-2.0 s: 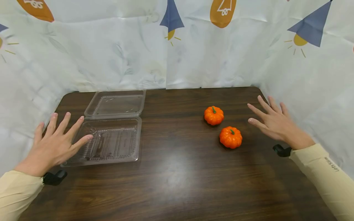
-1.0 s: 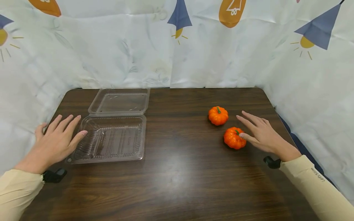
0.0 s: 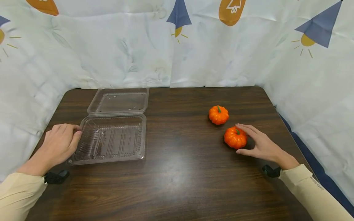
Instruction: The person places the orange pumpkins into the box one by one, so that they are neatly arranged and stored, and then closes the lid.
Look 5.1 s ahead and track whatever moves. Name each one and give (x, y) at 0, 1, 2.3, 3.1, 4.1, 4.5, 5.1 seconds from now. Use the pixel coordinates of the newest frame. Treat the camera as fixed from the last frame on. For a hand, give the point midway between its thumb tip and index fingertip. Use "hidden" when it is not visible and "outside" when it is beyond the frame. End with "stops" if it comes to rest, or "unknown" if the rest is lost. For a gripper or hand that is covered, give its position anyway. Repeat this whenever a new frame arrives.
clear plastic clamshell box: (114, 128) (113, 128) (130, 126) (145, 126) (160, 126) (164, 125) (169, 125)
small orange pumpkin: (236, 138) (236, 138) (232, 140) (228, 135) (213, 126) (203, 119) (187, 117)
left hand: (70, 130) (73, 132) (90, 134) (105, 133) (122, 132) (127, 131) (135, 129)
right hand: (233, 140) (230, 140) (231, 141) (227, 136) (213, 127) (202, 120) (185, 117)

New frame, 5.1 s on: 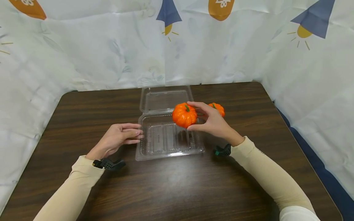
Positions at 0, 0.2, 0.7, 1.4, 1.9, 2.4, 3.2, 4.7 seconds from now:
clear plastic clamshell box: (168, 125) (169, 125) (171, 124) (174, 123) stops
small orange pumpkin: (184, 115) (180, 117) (172, 124) (167, 131) (166, 135) stops
left hand: (133, 130) (135, 130) (137, 129) stops
right hand: (182, 116) (177, 118) (169, 124) (162, 132) (160, 136) (160, 138) (169, 129) (215, 104)

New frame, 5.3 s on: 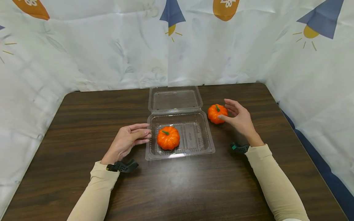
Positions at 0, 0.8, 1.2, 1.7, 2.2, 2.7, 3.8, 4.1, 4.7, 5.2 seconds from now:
small orange pumpkin: (217, 114) (217, 114) (216, 114) (216, 114) (216, 114) (217, 110) (203, 113) (197, 118) (190, 125) (189, 129)
right hand: (217, 108) (215, 111) (213, 113) (212, 113) (213, 113) (216, 109) (200, 114) (194, 119) (187, 126) (186, 129)

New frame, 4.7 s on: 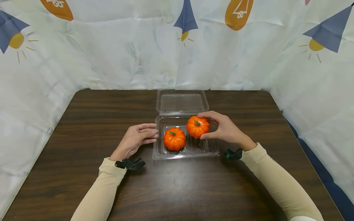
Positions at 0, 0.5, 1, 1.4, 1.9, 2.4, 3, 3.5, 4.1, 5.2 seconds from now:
small orange pumpkin: (198, 126) (197, 130) (196, 134) (195, 137) (196, 139) stops
right hand: (195, 128) (194, 131) (193, 134) (191, 138) (190, 140) (191, 135) (196, 131) (201, 120) (210, 98) (210, 93)

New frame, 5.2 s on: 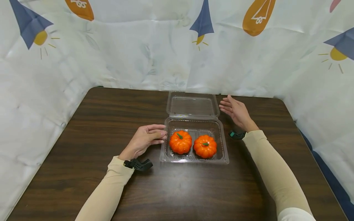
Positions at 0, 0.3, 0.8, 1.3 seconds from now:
right hand: (222, 97) (219, 97) (215, 98) (212, 99)

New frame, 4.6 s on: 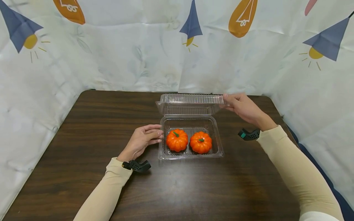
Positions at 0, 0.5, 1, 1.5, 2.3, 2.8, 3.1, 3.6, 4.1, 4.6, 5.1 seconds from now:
clear plastic clamshell box: (189, 126) (190, 131) (189, 132) (190, 133) stops
left hand: (155, 130) (155, 130) (155, 130) (155, 129) (155, 129) (156, 129) (155, 128) (154, 132) (156, 151) (158, 155) (159, 157)
right hand: (219, 104) (214, 105) (212, 115) (210, 123) (207, 137) (205, 140) (205, 141) (204, 143) (204, 142) (212, 139) (221, 141)

